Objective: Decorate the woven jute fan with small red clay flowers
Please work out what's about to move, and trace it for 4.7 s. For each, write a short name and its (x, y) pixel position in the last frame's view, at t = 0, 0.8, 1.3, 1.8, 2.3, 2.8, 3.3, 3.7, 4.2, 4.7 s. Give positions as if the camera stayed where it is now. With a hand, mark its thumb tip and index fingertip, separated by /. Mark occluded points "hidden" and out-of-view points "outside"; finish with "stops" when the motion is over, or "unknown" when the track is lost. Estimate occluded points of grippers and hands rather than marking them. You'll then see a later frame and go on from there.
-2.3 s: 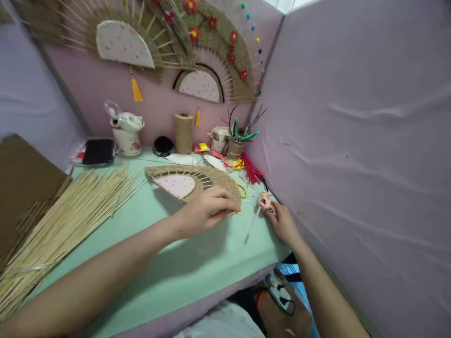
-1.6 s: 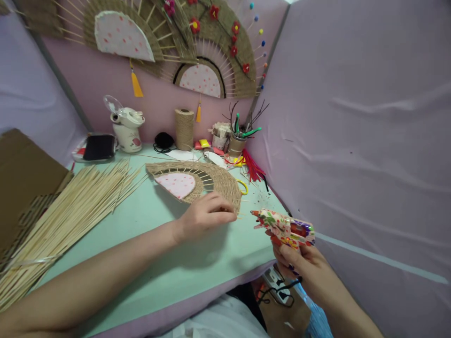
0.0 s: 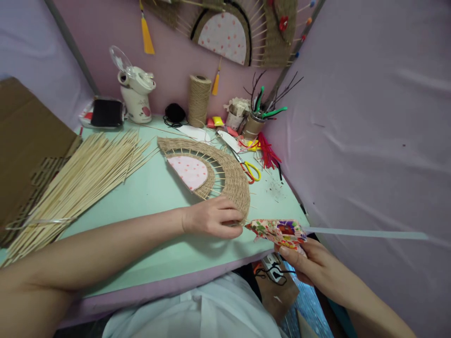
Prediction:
floral-patterned hot glue gun: (279, 232) (278, 232) (291, 223) (283, 192) (287, 197) stops
left hand: (238, 228)/(236, 231) (237, 229)/(236, 232) (238, 226)/(237, 230) (238, 217)/(241, 222) (238, 214)/(244, 217) stops
right hand: (277, 246)/(287, 265) (277, 247)/(283, 264) (288, 235)/(295, 251) (282, 200)/(284, 191) (257, 223)/(255, 228) (240, 219)/(235, 224) (236, 214)/(235, 221) (241, 212)/(238, 221) (242, 217)/(240, 226) (247, 217)/(243, 226)

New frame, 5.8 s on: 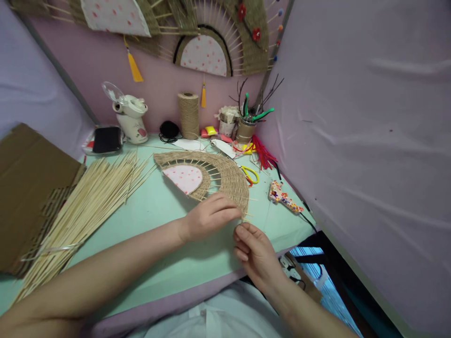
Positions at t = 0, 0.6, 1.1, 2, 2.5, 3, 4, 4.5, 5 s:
woven jute fan with pink dotted center: (208, 176) (209, 176) (204, 182) (206, 186) stops
left hand: (233, 219)/(243, 217) (233, 222)/(242, 221) (221, 237)/(229, 236) (228, 239)/(232, 239) (226, 241)/(232, 239) (225, 243)/(228, 244) (223, 247)/(228, 244) (219, 249)/(229, 245) (220, 248)/(229, 245)
right hand: (236, 226)/(240, 235) (244, 219)/(245, 223) (235, 233)/(237, 239) (235, 236)/(240, 238) (234, 246)/(232, 243) (240, 246)/(230, 240) stops

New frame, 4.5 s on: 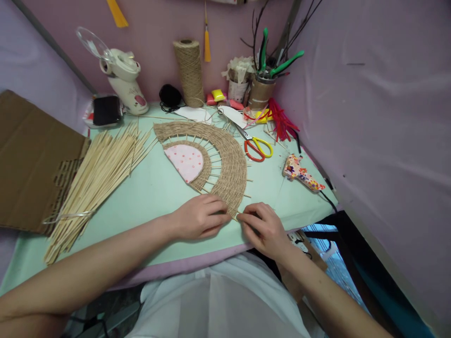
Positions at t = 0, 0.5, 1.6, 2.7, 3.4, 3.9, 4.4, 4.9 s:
floral-patterned hot glue gun: (301, 173) (301, 173) (303, 184) (260, 217) (258, 217) (258, 217) (258, 218) (291, 195)
right hand: (244, 222)/(237, 218) (244, 222)/(235, 217) (300, 196)/(293, 195) (262, 226)/(277, 244) (260, 226)/(274, 242) (260, 226)/(277, 241) (260, 227)/(278, 245) (287, 206)/(295, 221)

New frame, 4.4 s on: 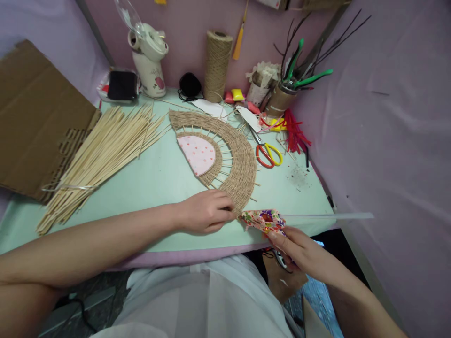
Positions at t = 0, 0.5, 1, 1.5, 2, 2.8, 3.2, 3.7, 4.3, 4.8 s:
woven jute fan with pink dotted center: (220, 153) (221, 154) (221, 155) (223, 156) (224, 157) (226, 147) (225, 144) (226, 147) stops
floral-patterned hot glue gun: (264, 222) (299, 205) (308, 190) (314, 196) stops
left hand: (228, 220)/(237, 220) (227, 214)/(234, 214) (225, 203)/(231, 202) (225, 206)/(233, 204) (225, 207)/(235, 206) (222, 192)/(237, 191) (226, 207)/(229, 203) (226, 203)/(230, 207) (229, 211)/(232, 205) (227, 206)/(243, 211)
right hand: (266, 230)/(280, 251) (294, 215)/(298, 231) (309, 197)/(320, 186) (247, 217)/(244, 214) (245, 217)/(242, 217) (250, 185)/(243, 176) (246, 179)/(237, 176) stops

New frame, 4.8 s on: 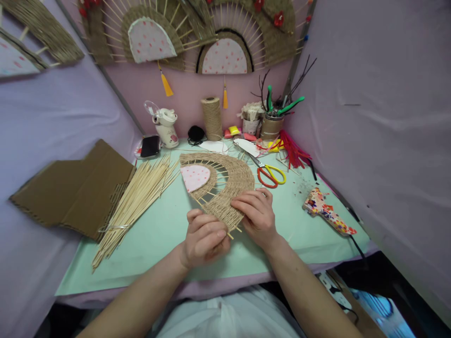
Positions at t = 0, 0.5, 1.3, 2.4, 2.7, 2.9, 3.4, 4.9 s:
woven jute fan with pink dotted center: (219, 180) (218, 179) (218, 181) (218, 181) (218, 181) (218, 181) (217, 181) (219, 190)
left hand: (226, 231)/(231, 233) (215, 219)/(230, 210) (219, 224)/(233, 214) (220, 223)/(233, 215) (220, 223)/(234, 215) (219, 223)/(234, 215) (219, 223)/(234, 216) (197, 185)/(190, 178)
right hand: (242, 205)/(231, 205) (239, 216)/(231, 208) (236, 232)/(233, 235) (238, 234)/(237, 232) (239, 232)/(242, 236) stops

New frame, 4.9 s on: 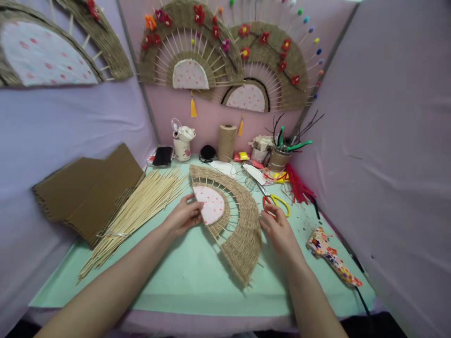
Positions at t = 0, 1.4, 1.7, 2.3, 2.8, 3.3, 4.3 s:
woven jute fan with pink dotted center: (227, 212) (213, 195) (184, 189) (155, 182) (171, 158) (177, 157) (201, 160)
left hand: (207, 203)/(200, 194) (187, 186)/(192, 179) (186, 191)/(190, 183) (186, 199)/(181, 193) (174, 191)/(180, 183) (187, 189)/(184, 184) (192, 188)/(197, 187)

